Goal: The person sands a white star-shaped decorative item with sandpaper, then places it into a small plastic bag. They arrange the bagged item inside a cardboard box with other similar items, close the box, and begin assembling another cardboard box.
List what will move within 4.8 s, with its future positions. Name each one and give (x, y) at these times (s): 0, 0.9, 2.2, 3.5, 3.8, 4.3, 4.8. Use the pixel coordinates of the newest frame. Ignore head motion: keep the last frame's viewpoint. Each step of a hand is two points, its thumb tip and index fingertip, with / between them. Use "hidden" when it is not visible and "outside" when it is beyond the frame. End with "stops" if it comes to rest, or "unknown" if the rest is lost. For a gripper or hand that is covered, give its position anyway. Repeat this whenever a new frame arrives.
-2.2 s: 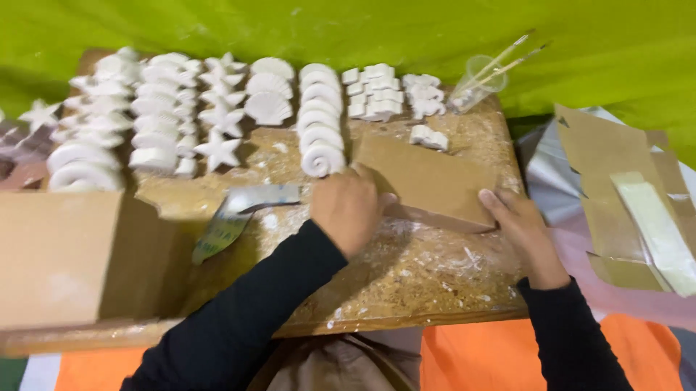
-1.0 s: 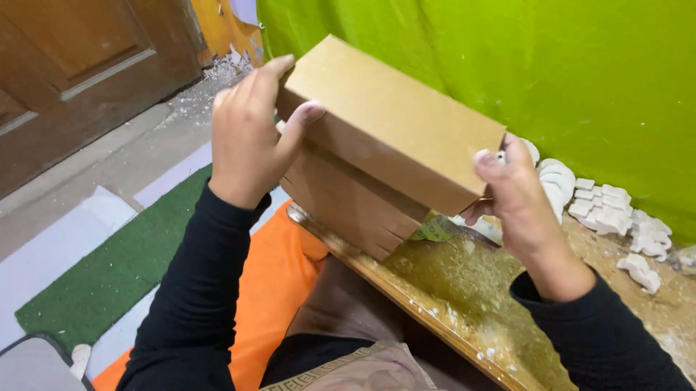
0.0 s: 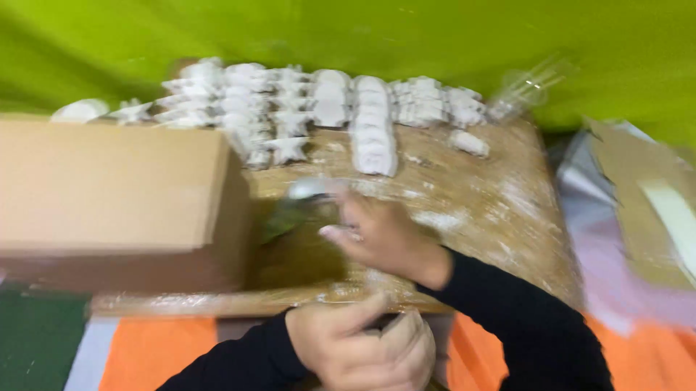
flat glossy cardboard box blank: (642, 201) (642, 201) (682, 223) (645, 216) (548, 224) (502, 198) (486, 198)
pack of small clear plastic bags: (674, 223) outside outside hidden outside stops
left hand: (415, 346)/(424, 342) (658, 238)/(619, 216) (653, 239)/(662, 224) (557, 219)/(592, 187) (470, 220)/(493, 192) (422, 176)/(408, 151) (422, 162)/(419, 140)
right hand: (328, 233)/(329, 181) outside outside outside outside/(637, 241) (585, 216)/(594, 202) (554, 200)/(572, 205)

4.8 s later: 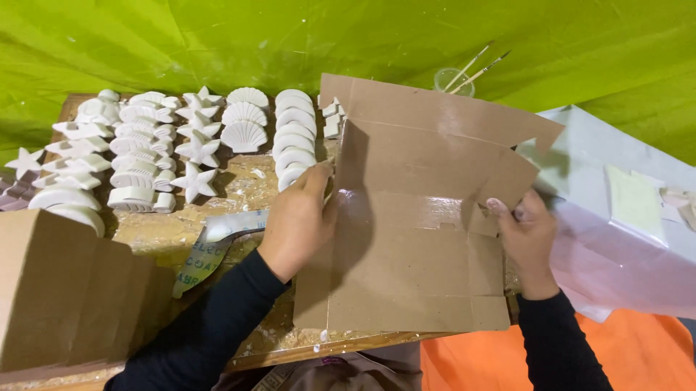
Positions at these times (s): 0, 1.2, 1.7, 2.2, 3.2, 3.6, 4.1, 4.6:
flat glossy cardboard box blank: (419, 212) (398, 234) (399, 230) (398, 234) (402, 243) (397, 240) (400, 244) (396, 254)
pack of small clear plastic bags: (636, 203) (636, 203) (636, 203) (631, 201) (613, 186) stops
left hand: (339, 196)/(331, 172) (345, 176)/(338, 175) (345, 173)/(337, 182) (346, 176)/(339, 182) (354, 188)/(347, 171) (354, 178)/(315, 141) (346, 175)/(327, 147) (374, 210)/(350, 170)
right hand: (486, 197)/(503, 199) (468, 189)/(481, 183) (667, 232)/(668, 253) (642, 230)/(658, 254) (510, 156)/(511, 139) (496, 164)/(513, 151) (490, 186)/(509, 157) (402, 195)/(402, 156)

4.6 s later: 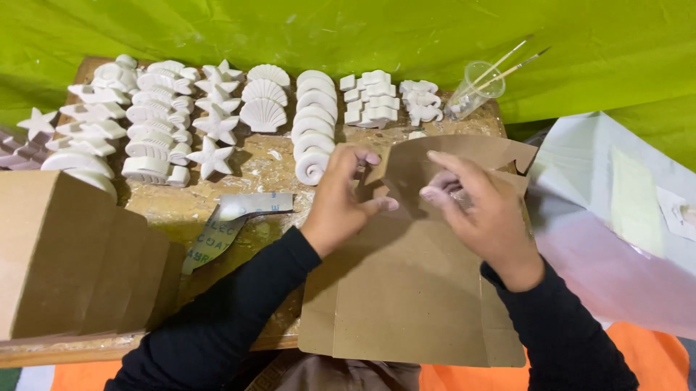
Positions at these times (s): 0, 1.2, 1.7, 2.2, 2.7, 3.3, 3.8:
flat glossy cardboard box blank: (413, 250) (426, 251) (422, 248) (425, 249) (426, 252) (432, 233) (415, 224)
left hand: (395, 203)/(374, 160) (405, 204)/(382, 124) (363, 184)/(387, 159) (343, 194)/(381, 187) (375, 175)/(388, 163) (357, 122)/(376, 122) (338, 139)/(345, 130)
right hand: (427, 190)/(431, 149) (400, 180)/(405, 162) (545, 201)/(557, 175) (548, 220)/(526, 216) (548, 209)/(566, 188) (557, 181)/(588, 166) (521, 182)/(529, 154)

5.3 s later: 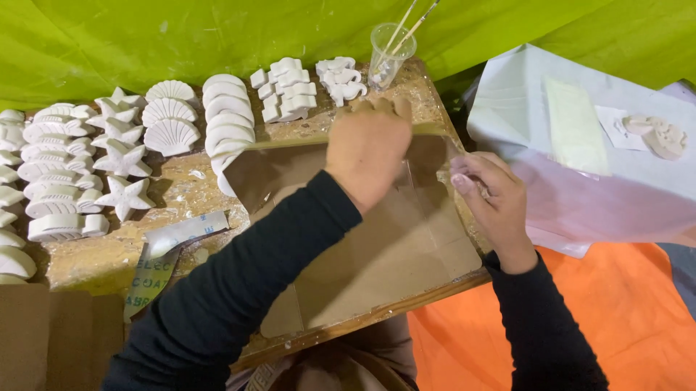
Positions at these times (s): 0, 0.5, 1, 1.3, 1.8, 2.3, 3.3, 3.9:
flat glossy cardboard box blank: (364, 223) (385, 209) (461, 195) (400, 200) (369, 179) (362, 170) (362, 157) (365, 156)
left hand: (378, 141)/(386, 132) (321, 142)/(357, 99) (332, 248)/(307, 183) (339, 293)/(325, 266) (280, 274)/(265, 262) (291, 275)/(280, 236) (307, 292)/(297, 250) (316, 262)/(310, 233)
right hand: (454, 174)/(456, 162) (493, 222)/(492, 202) unknown

